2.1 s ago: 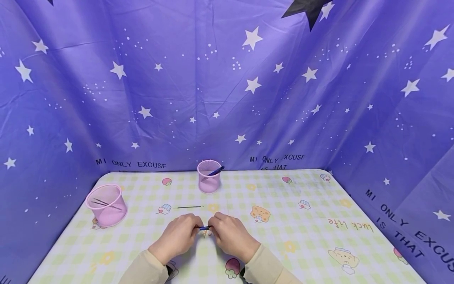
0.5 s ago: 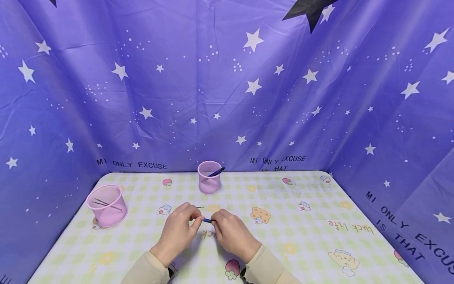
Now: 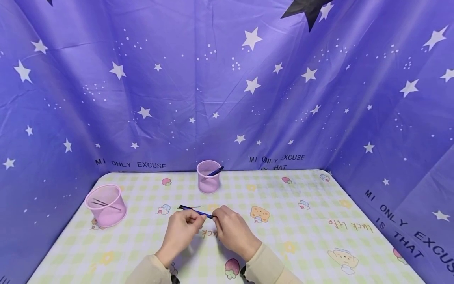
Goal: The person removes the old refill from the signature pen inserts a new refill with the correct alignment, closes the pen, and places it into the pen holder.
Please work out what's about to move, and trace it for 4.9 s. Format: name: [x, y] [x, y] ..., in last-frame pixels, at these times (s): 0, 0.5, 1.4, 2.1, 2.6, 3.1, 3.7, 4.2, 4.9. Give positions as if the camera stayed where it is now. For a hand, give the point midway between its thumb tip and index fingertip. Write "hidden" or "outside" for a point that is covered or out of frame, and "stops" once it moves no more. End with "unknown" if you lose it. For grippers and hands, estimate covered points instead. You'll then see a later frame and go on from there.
blue pen with black grip: [199, 212] [200, 211] [198, 212] [197, 212] [197, 211] [195, 210] [191, 205] [187, 198] [184, 185]
left hand: [210, 220] [206, 215] [199, 210] [197, 208] [196, 207] [193, 206] [188, 201] [184, 193] [181, 181]
right hand: [219, 219] [219, 218] [217, 219] [216, 221] [216, 220] [220, 216] [228, 207] [229, 198] [225, 183]

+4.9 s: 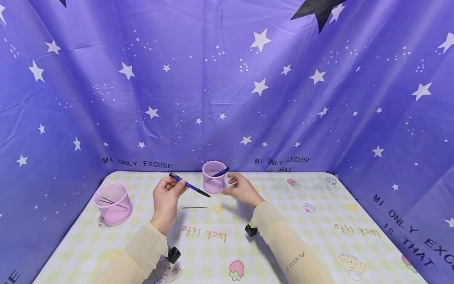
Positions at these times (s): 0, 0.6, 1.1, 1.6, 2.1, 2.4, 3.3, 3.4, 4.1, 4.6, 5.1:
blue pen with black grip: [190, 185] [189, 177] [191, 172] [192, 167] [192, 164] [194, 164] [202, 167] [202, 168] [207, 173] [210, 176] [212, 176]
left hand: [187, 181] [187, 173] [189, 168] [190, 163] [190, 161] [192, 160] [198, 160] [199, 161] [204, 165] [209, 167] [211, 170]
right hand: [230, 184] [226, 179] [225, 178] [222, 176] stops

